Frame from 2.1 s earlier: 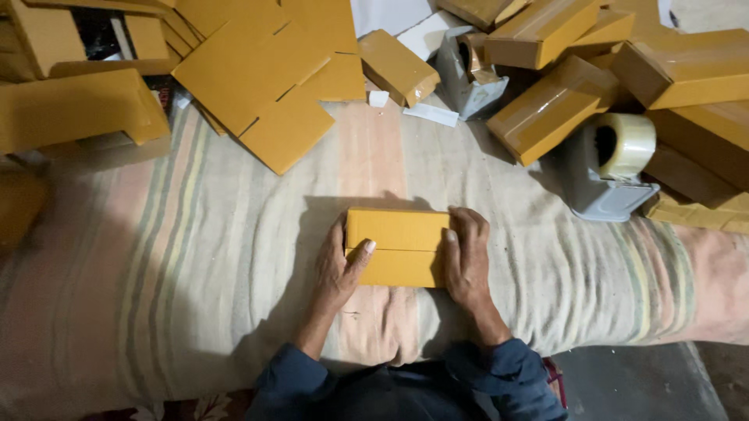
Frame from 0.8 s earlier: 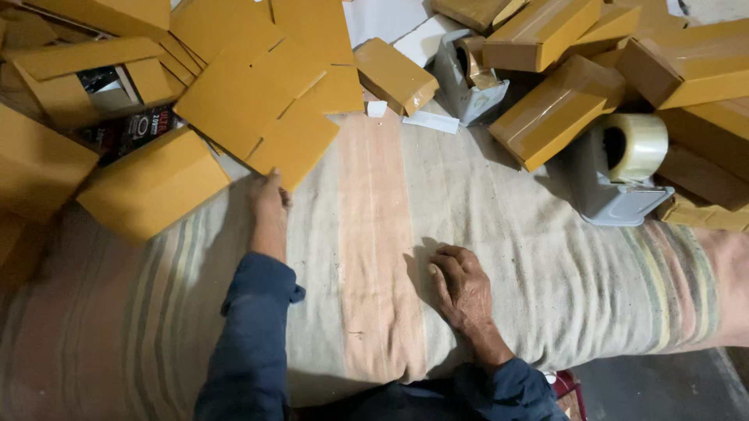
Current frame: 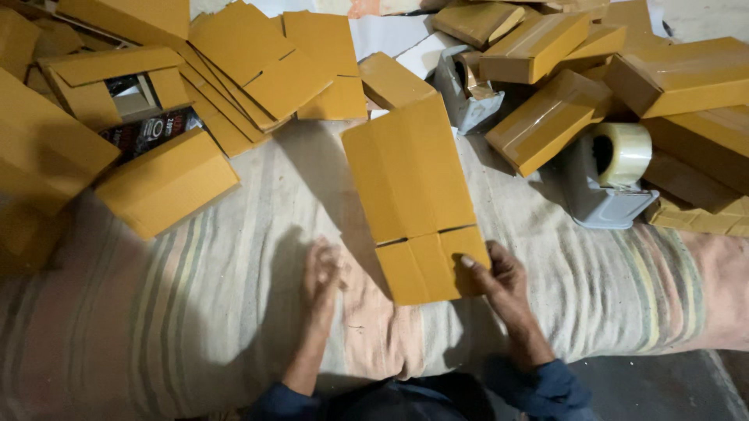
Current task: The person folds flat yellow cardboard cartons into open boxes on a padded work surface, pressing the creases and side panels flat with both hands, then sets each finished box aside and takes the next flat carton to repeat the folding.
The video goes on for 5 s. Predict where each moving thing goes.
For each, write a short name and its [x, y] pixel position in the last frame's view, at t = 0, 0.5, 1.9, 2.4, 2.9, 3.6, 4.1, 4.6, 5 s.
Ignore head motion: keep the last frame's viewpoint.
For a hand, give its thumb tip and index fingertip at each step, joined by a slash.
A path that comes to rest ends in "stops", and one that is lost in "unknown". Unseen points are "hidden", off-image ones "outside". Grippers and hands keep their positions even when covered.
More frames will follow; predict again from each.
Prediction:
yellow cardboard carton: [414, 201] [408, 255] [408, 232] [408, 236] [409, 236] [405, 243] stops
left hand: [343, 257]/[326, 230] [332, 242]/[332, 232] [344, 254]/[337, 204] [365, 257]/[342, 212] [371, 250]/[375, 239] [378, 243]/[371, 214] [361, 240]/[358, 204] [404, 217]/[396, 190] [393, 198]/[381, 198]
right hand: [466, 258]/[466, 258] [519, 231]/[511, 206] [490, 211]/[479, 191] [440, 222]/[449, 204] [444, 212]/[446, 199] [454, 224]/[452, 224] [367, 246]/[377, 207] [411, 241]/[429, 202] [403, 224]/[423, 195]

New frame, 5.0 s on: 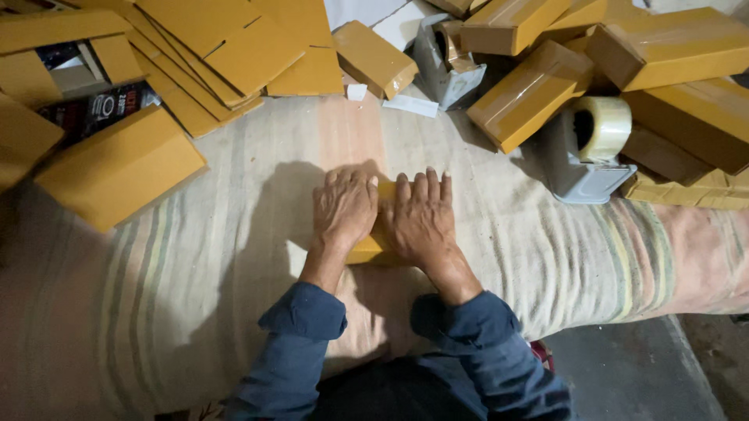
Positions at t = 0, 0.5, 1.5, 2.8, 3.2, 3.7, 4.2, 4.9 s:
left hand: [374, 178]/[361, 178] [369, 182]/[353, 183] [357, 182]/[345, 188] [362, 182]/[354, 187] [365, 180]/[357, 183] [372, 199]/[368, 174] [376, 276]/[381, 208] [364, 267]/[351, 203]
right hand: [385, 205]/[404, 174] [409, 190]/[421, 184] [380, 197]/[396, 190] [375, 205]/[387, 194] [402, 190]/[417, 192] [388, 282]/[395, 187] [422, 264]/[397, 191] [413, 267]/[411, 195]

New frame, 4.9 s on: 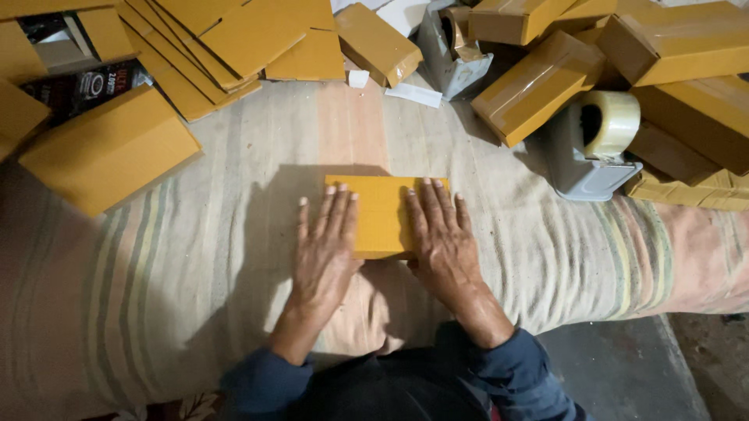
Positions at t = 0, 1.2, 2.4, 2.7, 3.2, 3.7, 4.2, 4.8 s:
left hand: [362, 259]/[350, 194] [393, 263]/[387, 199] [344, 244]/[363, 195] [344, 242]/[356, 195] [340, 244]/[358, 195] [373, 265]/[355, 200] [365, 234]/[376, 180] [380, 264]/[356, 189]
right hand: [412, 260]/[412, 188] [402, 257]/[413, 192] [386, 253]/[400, 192] [371, 232]/[368, 188] [411, 228]/[403, 181] [411, 263]/[414, 183] [381, 254]/[389, 182] [392, 261]/[415, 184]

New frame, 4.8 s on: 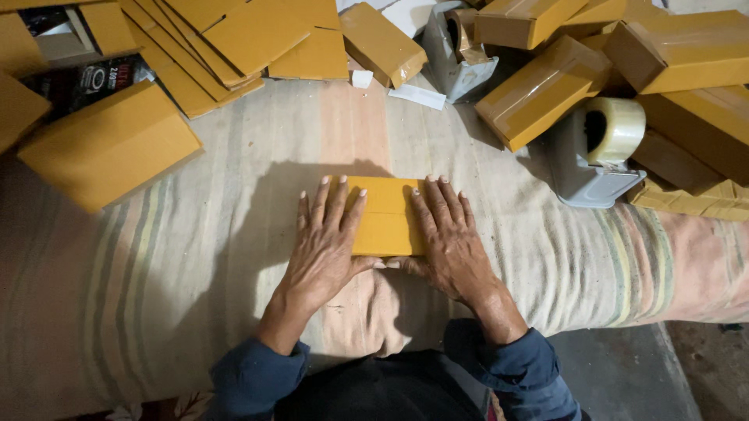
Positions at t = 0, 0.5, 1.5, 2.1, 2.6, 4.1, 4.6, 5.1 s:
left hand: [379, 266]/[358, 190] [387, 222]/[367, 182] [382, 197]/[378, 182] [378, 185]/[375, 177] [379, 184]/[373, 184] [381, 182]/[370, 185] [379, 178]/[356, 182] [381, 175]/[366, 174]
right hand: [392, 263]/[416, 186] [392, 221]/[406, 178] [398, 195]/[404, 188] [380, 190]/[392, 185] [382, 188]/[392, 185] [391, 179]/[403, 186] [401, 178]/[416, 189] [397, 178]/[411, 185]

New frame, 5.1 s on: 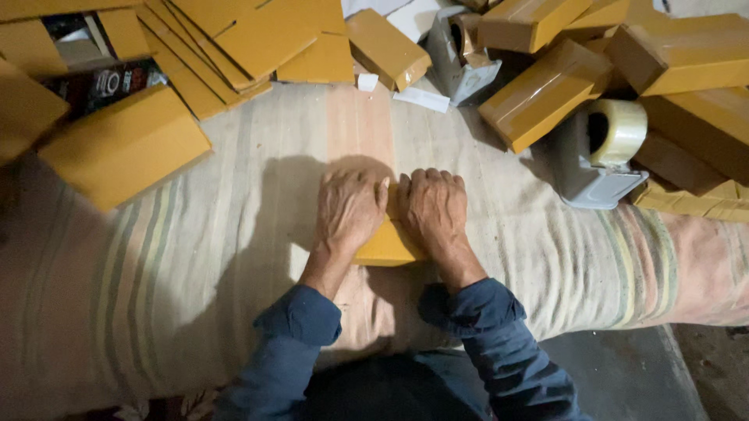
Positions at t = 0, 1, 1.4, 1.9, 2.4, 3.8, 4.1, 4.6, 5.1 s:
left hand: [386, 176]/[370, 175] [381, 183]/[376, 181] [380, 182]/[362, 187] [384, 187]/[374, 164] [376, 269]/[380, 202] [374, 261]/[367, 193] [363, 266]/[363, 202] [376, 268]/[361, 194] [389, 234]/[364, 191]
right hand: [402, 179]/[415, 186] [386, 198]/[394, 186] [398, 192]/[417, 190] [396, 270]/[397, 178] [391, 266]/[400, 183] [384, 261]/[405, 191] [402, 260]/[397, 197] [392, 262]/[400, 192] [387, 259]/[404, 196]

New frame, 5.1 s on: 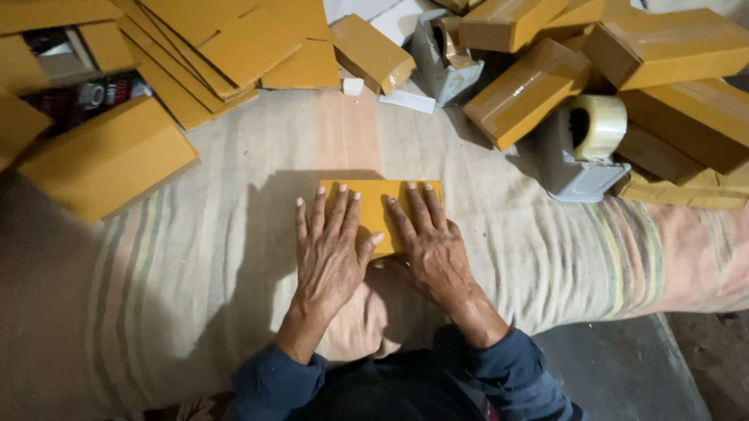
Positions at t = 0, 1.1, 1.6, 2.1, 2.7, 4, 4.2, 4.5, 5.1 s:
yellow cardboard carton: [379, 218] [383, 219] [383, 221] [383, 221] [383, 222] [381, 224] [381, 176] [375, 210] [376, 244]
left hand: [380, 235]/[353, 194] [365, 198]/[357, 182] [364, 197]/[346, 176] [354, 198]/[348, 178] [378, 202]/[348, 176] [356, 219]/[344, 194] [357, 217]/[304, 142] [347, 246]/[312, 181] [339, 269]/[312, 223]
right hand: [379, 261]/[393, 197] [375, 213]/[393, 174] [373, 214]/[385, 171] [362, 217]/[364, 175] [384, 208]/[405, 168] [414, 212]/[431, 189] [419, 210]/[452, 142] [423, 215]/[427, 185] [463, 244]/[452, 211]

